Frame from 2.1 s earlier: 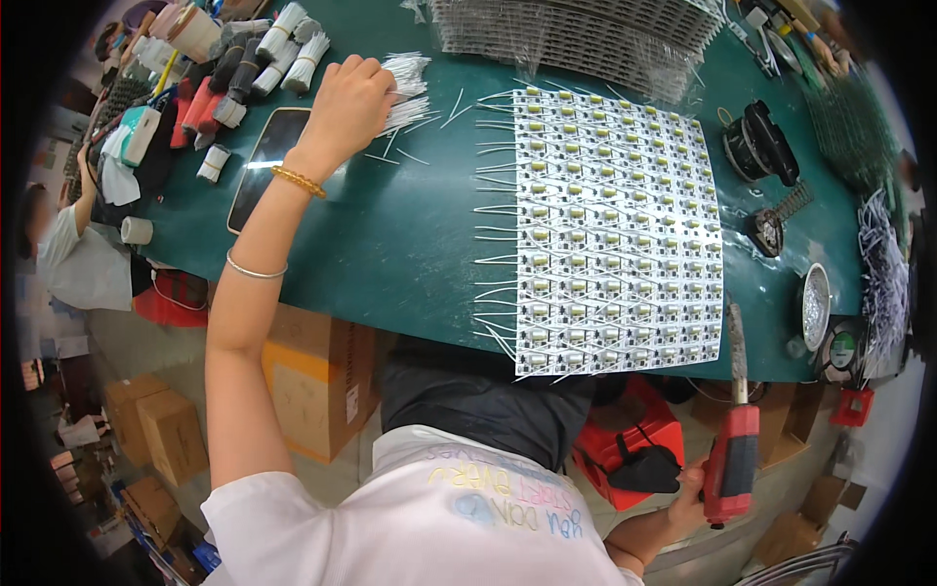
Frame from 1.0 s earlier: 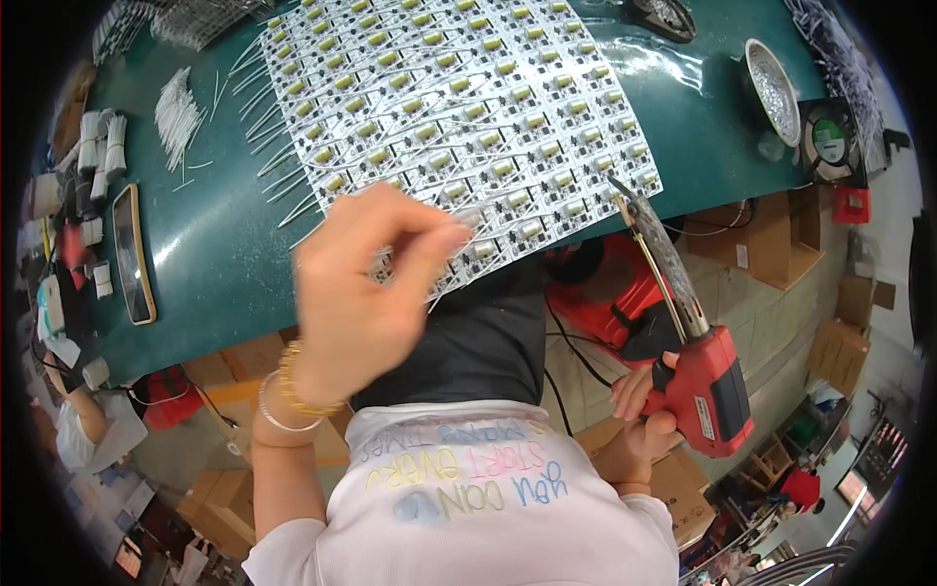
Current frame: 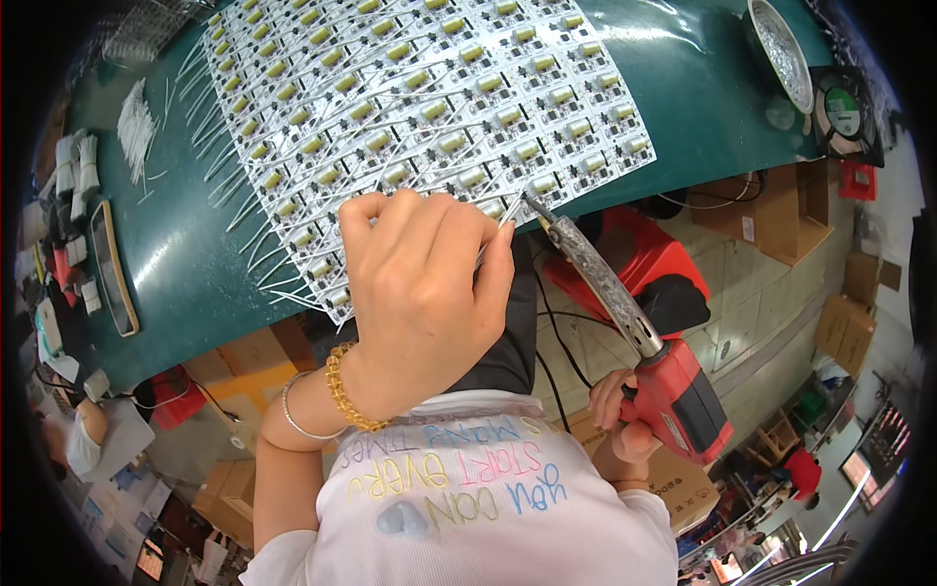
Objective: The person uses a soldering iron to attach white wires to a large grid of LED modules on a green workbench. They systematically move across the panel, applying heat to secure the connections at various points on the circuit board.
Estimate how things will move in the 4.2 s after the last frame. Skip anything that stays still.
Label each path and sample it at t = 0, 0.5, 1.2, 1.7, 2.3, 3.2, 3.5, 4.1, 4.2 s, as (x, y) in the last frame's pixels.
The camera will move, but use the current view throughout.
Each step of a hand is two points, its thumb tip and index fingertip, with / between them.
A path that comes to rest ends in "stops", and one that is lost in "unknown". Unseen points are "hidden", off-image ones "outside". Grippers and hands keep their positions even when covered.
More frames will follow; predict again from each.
red soldering gun: (675, 397) (676, 401) (725, 382) (740, 353) hidden outside outside outside outside
short white wire: (511, 212) (513, 209) (443, 352) stops
left hand: (491, 228)/(482, 250) (491, 228)/(485, 246) (407, 168)/(396, 168) (427, 189)/(429, 172) (249, 10)/(252, 12) outside stops
right hand: (607, 442)/(620, 372) (610, 410)/(612, 384) (682, 427)/(679, 333) (680, 388)/(704, 281) (872, 304)/(876, 203) outside/(565, 4) outside/(560, 8) outside outside

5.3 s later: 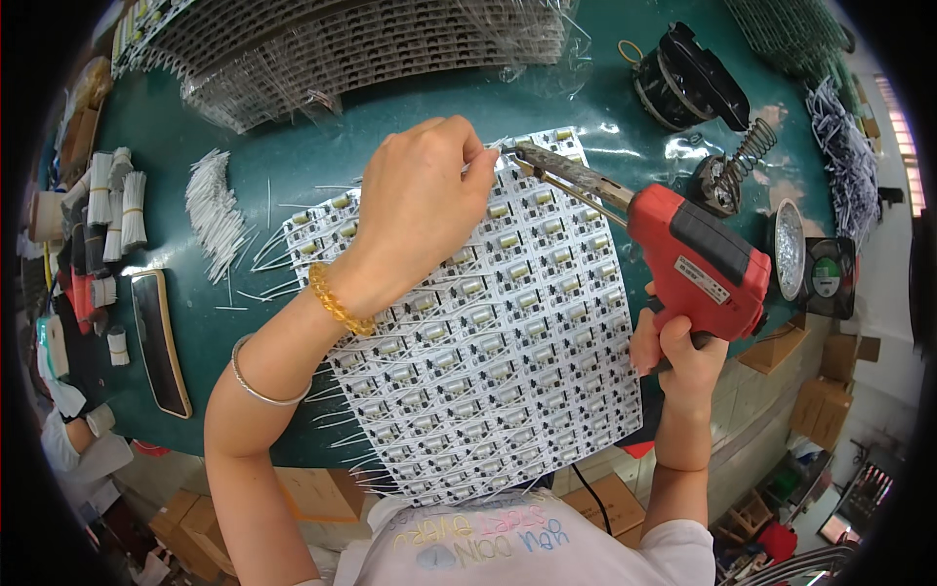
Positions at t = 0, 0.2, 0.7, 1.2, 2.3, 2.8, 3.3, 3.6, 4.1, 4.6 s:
red soldering gun: (693, 262) (693, 264) (695, 263) (690, 261) (700, 262) (700, 264) (695, 260) (697, 261) (762, 336) (821, 378)
small bunch of white wires: (496, 148) (496, 148) (499, 146) (498, 145) (497, 146) (497, 145) (498, 145) (498, 145) (498, 150) (479, 112)
left hand: (493, 155)/(465, 163) (493, 157)/(465, 164) (493, 157)/(465, 162) (491, 157)/(467, 161) (491, 157)/(467, 161) (491, 157)/(467, 162) (491, 157)/(467, 161) (492, 158)/(468, 161) (487, 153)/(463, 157) (453, 122)/(451, 122)
right hand: (668, 318)/(650, 279) (659, 321)/(653, 296) (659, 320)/(651, 308) (645, 320)/(654, 273) (665, 316)/(654, 306) (663, 320)/(656, 293) (672, 316)/(651, 285) (658, 317)/(659, 281) (735, 390)/(712, 312) (801, 379)/(803, 358)

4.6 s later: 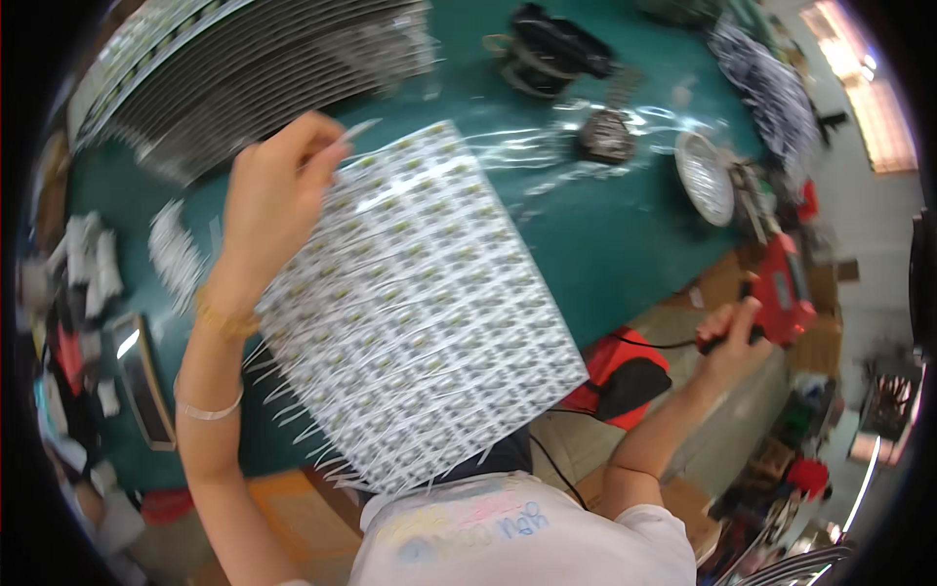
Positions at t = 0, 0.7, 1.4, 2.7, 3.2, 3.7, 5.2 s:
red soldering gun: (777, 290) (612, 210) (591, 219) (610, 220) (641, 233) (596, 230) (631, 247)
small bunch of white wires: (359, 130) (379, 167) (378, 172) (378, 174) (378, 177) (388, 188) (400, 189)
left hand: (339, 143)/(339, 143) (366, 176)/(355, 178) (365, 179)/(352, 178) (364, 180)/(354, 179) (360, 182)/(358, 184) (381, 200)/(371, 203) (384, 195)/(378, 194)
right hand: (754, 297)/(752, 278) (622, 260)/(577, 226) (584, 268)/(563, 253) (601, 270)/(567, 234) (638, 285)/(596, 241) (584, 285)/(563, 252) (623, 310)/(594, 255)

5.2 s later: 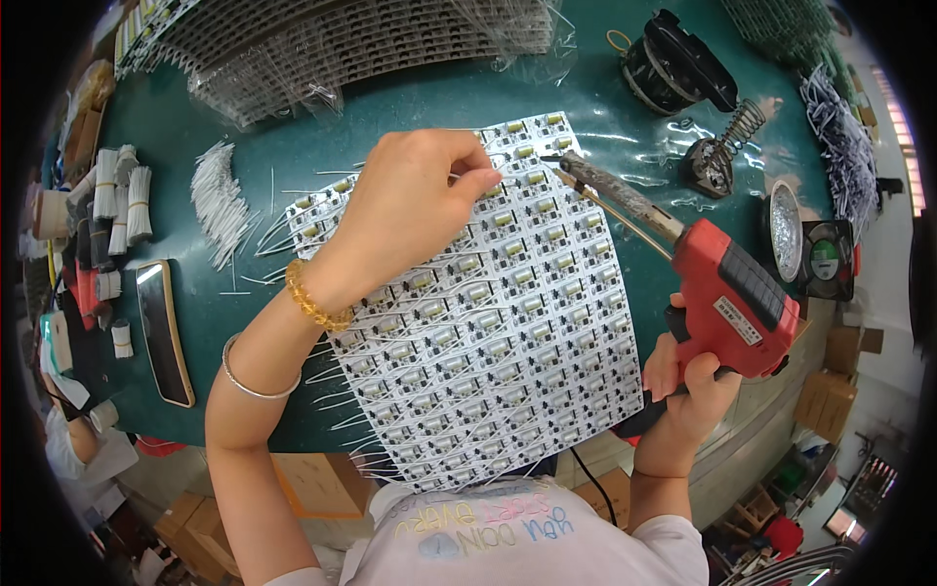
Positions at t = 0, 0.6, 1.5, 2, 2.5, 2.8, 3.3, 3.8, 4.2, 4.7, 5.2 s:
red soldering gun: (729, 296) (704, 287) (698, 286) (711, 294) (719, 305) (705, 297) (715, 301) (720, 308) (738, 318) (741, 315) (723, 313)
small bunch of white wires: (504, 174) (497, 176) (499, 177) (499, 175) (505, 194) (507, 193) (507, 195) (515, 208) (459, 197) (449, 187) (480, 181)
left hand: (486, 177)/(477, 174) (486, 178)/(472, 174) (485, 175)/(470, 174) (485, 177)/(473, 174) (500, 202)/(484, 202) (496, 207)/(484, 206) (497, 204)/(484, 206) (494, 211)/(485, 209) (438, 188)/(465, 173) (429, 169)/(437, 141) (467, 181)/(468, 173)
right hand: (716, 361)/(684, 289) (695, 340)/(665, 302) (685, 339)/(661, 302) (697, 352)/(671, 293) (707, 367)/(676, 298) (695, 350)/(666, 302) (698, 360)/(673, 305) (702, 367)/(677, 300) (719, 378)/(693, 304) (723, 375)/(691, 303) (706, 379)/(681, 301)

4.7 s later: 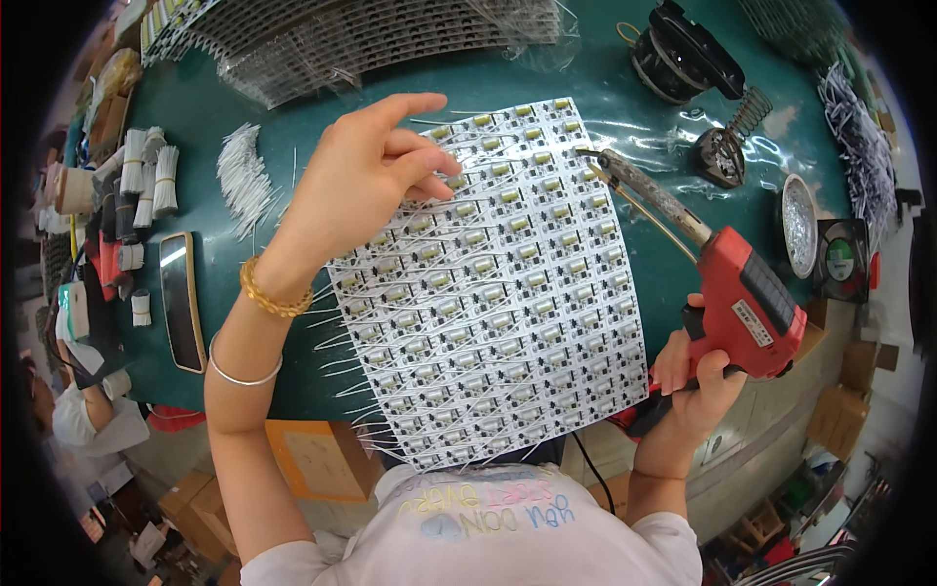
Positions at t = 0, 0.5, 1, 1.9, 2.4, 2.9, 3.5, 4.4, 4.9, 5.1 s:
red soldering gun: (747, 300) (727, 296) (718, 294) (725, 298) (721, 296) (719, 297) (744, 297) (741, 321) (724, 317) (719, 314)
small bunch of white wires: (457, 166) (486, 160) (509, 180) (514, 181) (515, 181) (518, 180) hidden hidden hidden hidden
small bunch of white wires: hidden hidden hidden hidden hidden hidden (250, 186) (474, 218) (511, 212) (512, 211)
left hand: (437, 148)/(446, 123) (472, 159)/(474, 152) (498, 185)/(491, 180) (503, 185)/(489, 182) (503, 182)/(487, 179) (506, 181)/(489, 179) (250, 193)/(240, 178) (455, 219)/(439, 224) (493, 225)/(474, 233) (494, 227)/(476, 233)
right hand: (726, 360)/(697, 289) (707, 361)/(687, 287) (707, 355)/(677, 295) (710, 359)/(682, 300) (700, 350)/(680, 301) (700, 354)/(681, 290) (730, 344)/(697, 287) (721, 374)/(698, 303) (708, 377)/(686, 309) (704, 374)/(680, 313)

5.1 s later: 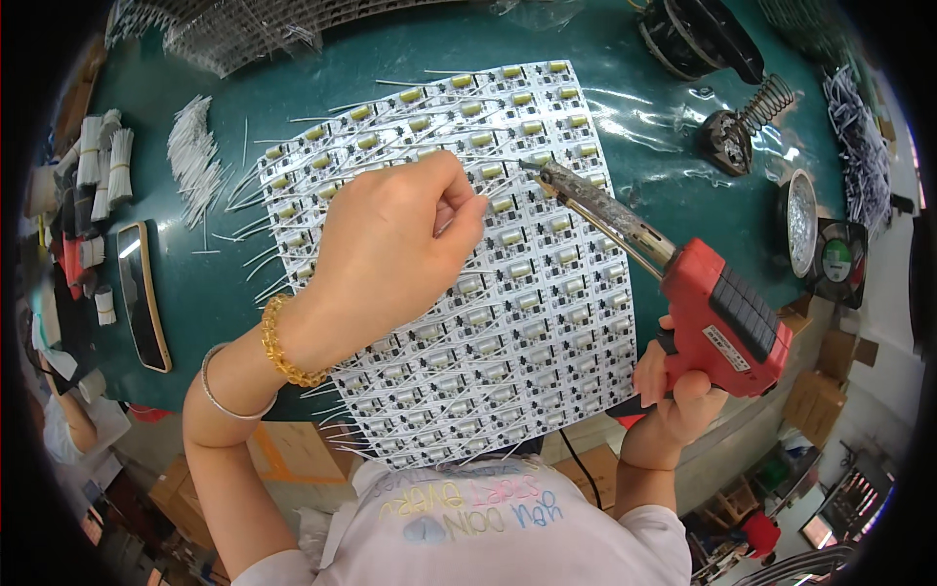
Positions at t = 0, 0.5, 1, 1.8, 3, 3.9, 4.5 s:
red soldering gun: (720, 318) (717, 319) (723, 323) (731, 351) (717, 336) (737, 353) (722, 352)
small bunch of white wires: (495, 189) (496, 186) (495, 186) (509, 191) (507, 189) (468, 182) (517, 210)
left hand: (474, 207)/(452, 213) (477, 205)/(455, 213) (478, 205)/(456, 213) (492, 197)/(474, 196) (488, 193)/(470, 193) (445, 178)/(434, 176) (503, 222)/(481, 229)
right hand: (703, 385)/(676, 309) (695, 382)/(669, 322) (696, 387)/(682, 309) (708, 411)/(689, 324) (696, 398)/(674, 328) (707, 415)/(694, 325) (695, 415)/(677, 327)

